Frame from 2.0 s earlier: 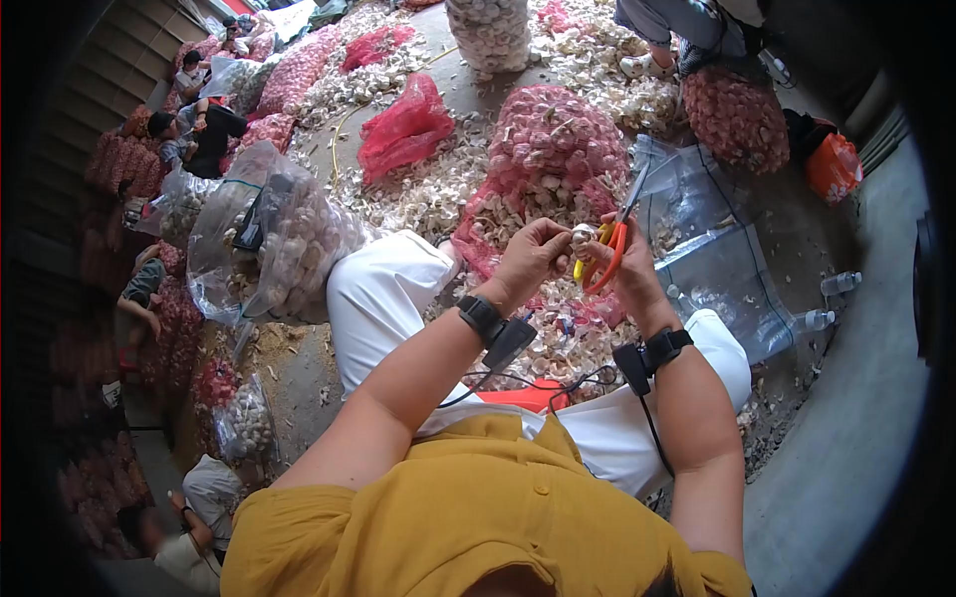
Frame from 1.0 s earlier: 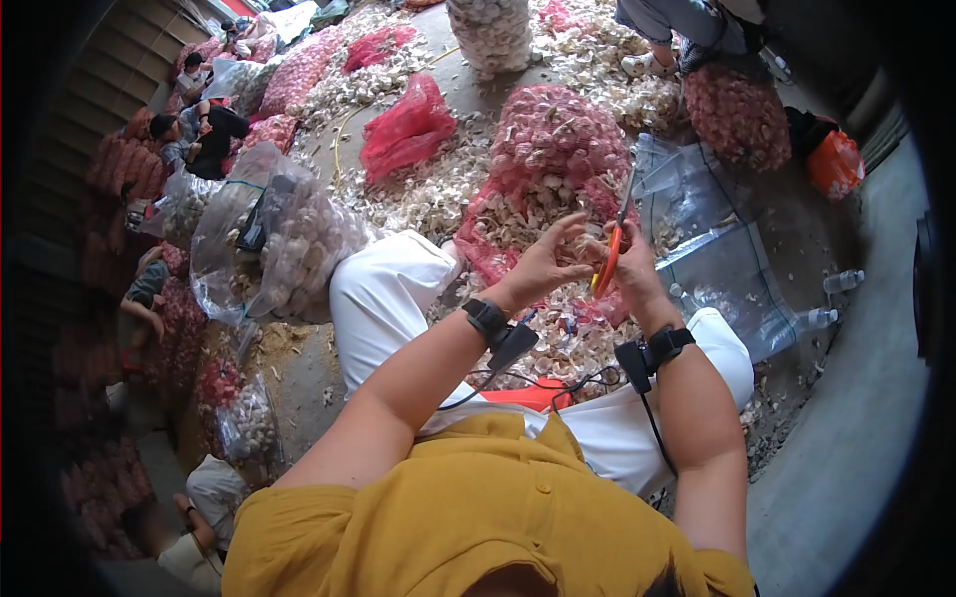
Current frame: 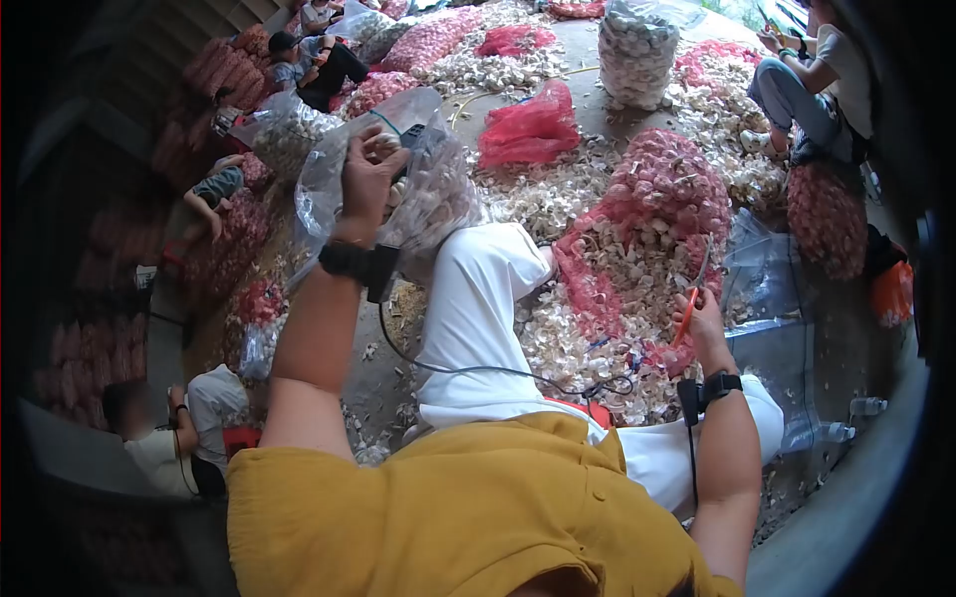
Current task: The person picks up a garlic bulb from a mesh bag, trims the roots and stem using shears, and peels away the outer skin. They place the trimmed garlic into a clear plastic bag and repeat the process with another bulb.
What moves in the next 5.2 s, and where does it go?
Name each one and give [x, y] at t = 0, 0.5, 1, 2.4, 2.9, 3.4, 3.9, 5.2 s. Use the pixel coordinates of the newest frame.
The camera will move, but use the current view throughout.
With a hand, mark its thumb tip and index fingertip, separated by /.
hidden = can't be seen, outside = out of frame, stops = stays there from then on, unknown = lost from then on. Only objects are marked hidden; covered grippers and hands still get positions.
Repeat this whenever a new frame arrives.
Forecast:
orange and yellow handled shears: [695, 294] [706, 299] [740, 292] [724, 281] [688, 283] [677, 278] [637, 280] [659, 310]
white garlic bulb: hidden hidden hidden [629, 305] [661, 285] [652, 270] [624, 277] [640, 312]
left hand: [408, 151]/[387, 129] [466, 160]/[465, 142] [637, 312]/[641, 305] [628, 316]/[629, 302] [661, 299]/[661, 282] [655, 274]/[659, 279] [628, 271]/[635, 278] [640, 316]/[632, 314]
right hand: [676, 295]/[686, 290] [692, 294]/[695, 292] [742, 281]/[730, 286] [729, 272]/[716, 276] [671, 289]/[689, 270] [655, 286]/[671, 266] [624, 292]/[640, 269] [642, 318]/[648, 302]

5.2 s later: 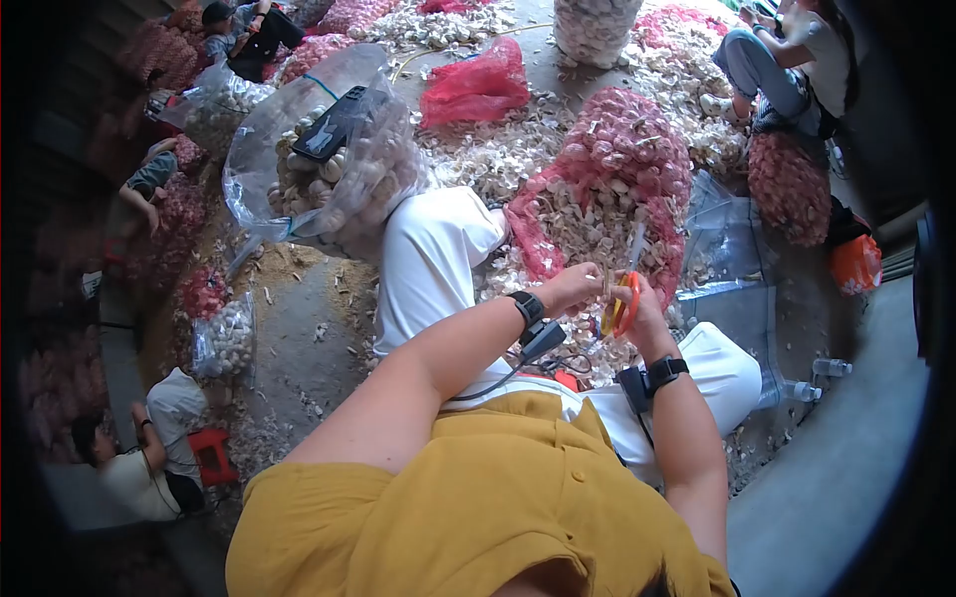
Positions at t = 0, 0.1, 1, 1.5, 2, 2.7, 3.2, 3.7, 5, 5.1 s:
orange and yellow handled shears: [629, 281] [634, 279] [610, 287] [612, 285] [633, 271] [646, 266] stops
white garlic bulb: [609, 284] [591, 274] [593, 256] [593, 252] [595, 252] [619, 267] [629, 263] [620, 260] [628, 261] [628, 261]
left hand: [610, 288]/[601, 286] [601, 270]/[593, 275] [603, 261]/[599, 256] [604, 258]/[602, 254] [601, 254]/[605, 246] [627, 293]/[631, 273] [629, 255]/[641, 255] [616, 255]/[620, 253] [623, 251]/[620, 252] [622, 249]/[618, 252]
right hand: [612, 290]/[617, 272] [617, 293]/[624, 270] [607, 297]/[614, 277] [609, 294]/[616, 275] [618, 276]/[621, 268] [633, 263]/[636, 254] [634, 261]/[635, 249] [633, 270]/[641, 249] [623, 273]/[642, 250] [623, 273]/[641, 250]

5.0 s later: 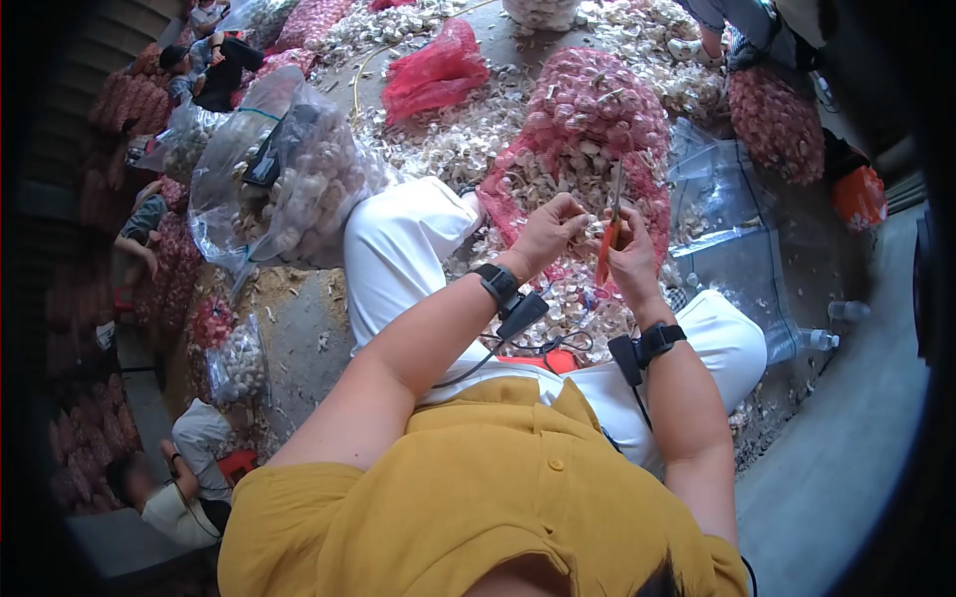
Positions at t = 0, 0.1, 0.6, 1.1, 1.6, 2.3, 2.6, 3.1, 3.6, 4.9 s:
white garlic bulb: [593, 227] [593, 226] [594, 220] [591, 222] [600, 216] [600, 220] [594, 223] [602, 218] [610, 216] [605, 223]
left hand: [586, 217]/[584, 218] [585, 216]/[581, 219] [579, 210]/[588, 206] [577, 206]/[593, 209] [594, 221]/[593, 225] [597, 208]/[603, 208] [586, 204]/[588, 205] [602, 227]/[606, 213] [601, 221]/[611, 199] [595, 217]/[604, 212]
right hand: [589, 241]/[608, 212] [589, 241]/[606, 212] [599, 237]/[615, 210] [597, 238]/[610, 210] [604, 228]/[619, 208] [613, 217]/[603, 216] [608, 221]/[598, 221] [618, 214]/[605, 219] [629, 214]/[608, 225] [618, 216]/[605, 225]

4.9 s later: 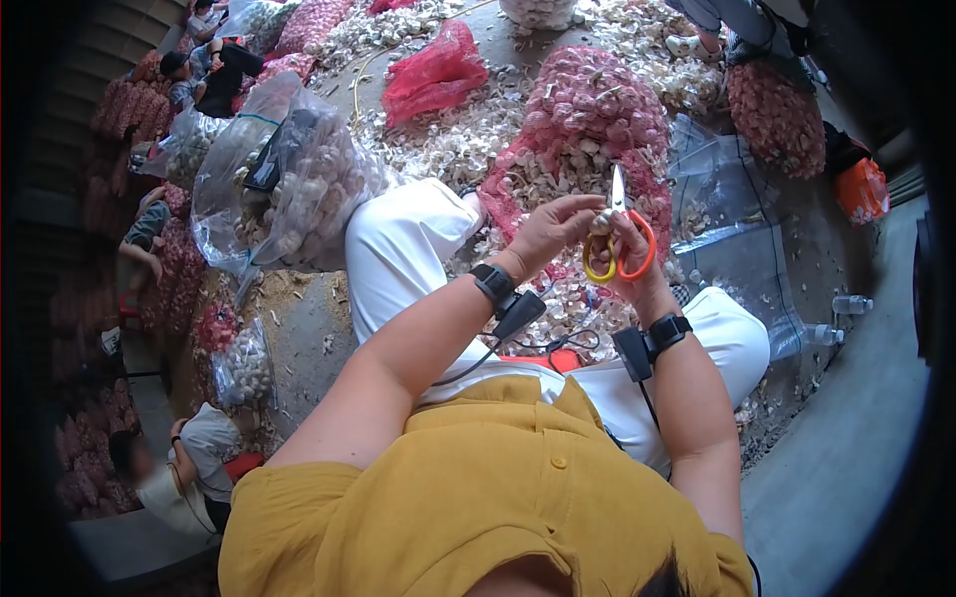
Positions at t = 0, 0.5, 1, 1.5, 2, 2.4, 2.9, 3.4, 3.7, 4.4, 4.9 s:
left hand: [594, 215]/[602, 210] [582, 198]/[587, 203] [588, 200]/[601, 203] [598, 209]/[607, 209] [592, 213]/[600, 214] [592, 206]/[594, 207] [588, 204]/[586, 202] [602, 225]/[608, 206] [595, 212]/[606, 210] [593, 201]/[595, 202] [595, 199]/[594, 204]
right hand: [616, 213]/[604, 223] [611, 221]/[597, 225] [599, 229]/[607, 211] [596, 239]/[610, 212] [591, 245]/[606, 217] [595, 231]/[614, 205] [591, 237]/[607, 209] [608, 216]/[608, 214] [613, 216]/[607, 218] [624, 211]/[602, 217] [617, 214]/[598, 219]

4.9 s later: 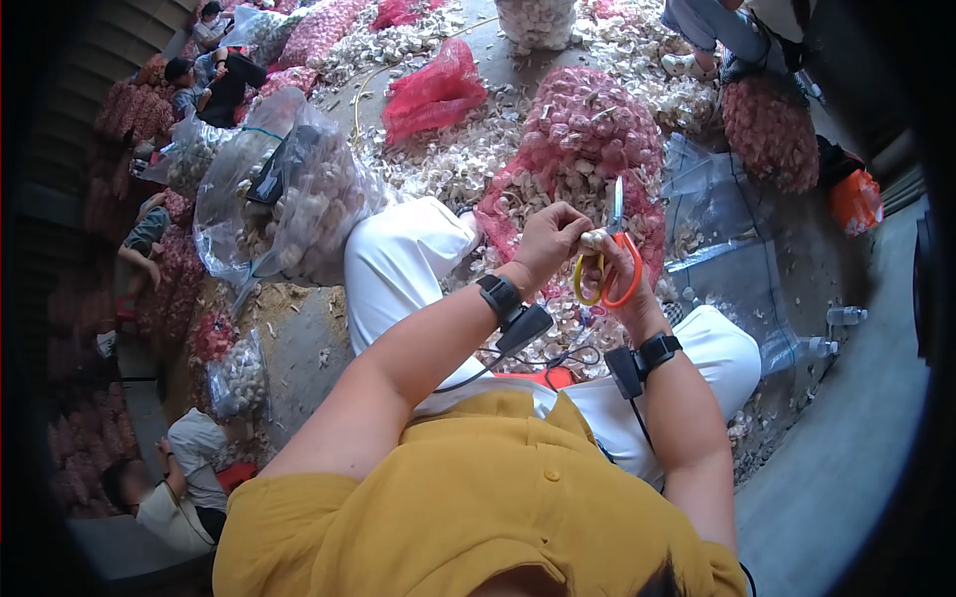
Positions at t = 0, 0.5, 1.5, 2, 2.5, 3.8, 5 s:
orange and yellow handled shears: [614, 242] [616, 236] [590, 254] [584, 262] [605, 245] [623, 248] [655, 211]
white garlic bulb: [593, 240] [586, 230] [564, 208] [555, 219] [544, 225] [437, 158] hidden
left hand: [587, 219]/[586, 224] [596, 237]/[601, 217] [570, 227]/[559, 198] [566, 237]/[550, 210] [558, 229]/[556, 212] [464, 166]/[452, 131] [554, 245]/[556, 241]
right hand: [609, 234]/[591, 239] [598, 245]/[602, 223] [584, 264]/[595, 243] [583, 272]/[590, 257] [586, 246]/[595, 241] [611, 239]/[612, 243] [652, 194]/[638, 199]

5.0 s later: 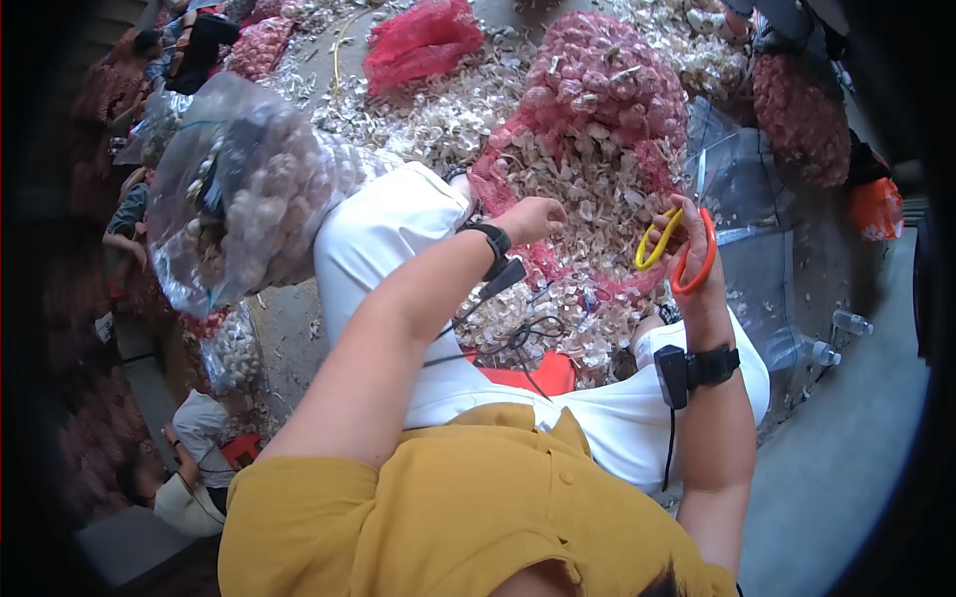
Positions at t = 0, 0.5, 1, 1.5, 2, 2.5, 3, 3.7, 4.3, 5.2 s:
orange and yellow handled shears: [689, 221] [678, 196] [671, 199] [664, 211] [628, 241] [641, 225] [642, 220] [678, 225] [687, 218] [686, 217]
white garlic bulb: hidden hidden hidden [583, 214] [596, 242] [618, 227] [612, 223] [638, 230] [640, 210] [631, 221]
left hand: [560, 228]/[562, 221] [530, 236]/[523, 232] [555, 222]/[541, 200] [578, 188]/[594, 200] [610, 268]/[614, 232] [611, 248]/[626, 224] [592, 196]/[606, 212] [632, 219]/[637, 204] [634, 221]/[637, 217] [613, 202]/[624, 211]
right hand: [690, 202]/[669, 200] [685, 183]/[660, 186] [675, 191]/[654, 190] [641, 209]/[648, 196] [614, 254]/[626, 221] [623, 248]/[633, 220] [613, 242]/[635, 206] [646, 236]/[664, 213] [662, 219]/[676, 202] [656, 229]/[676, 200]

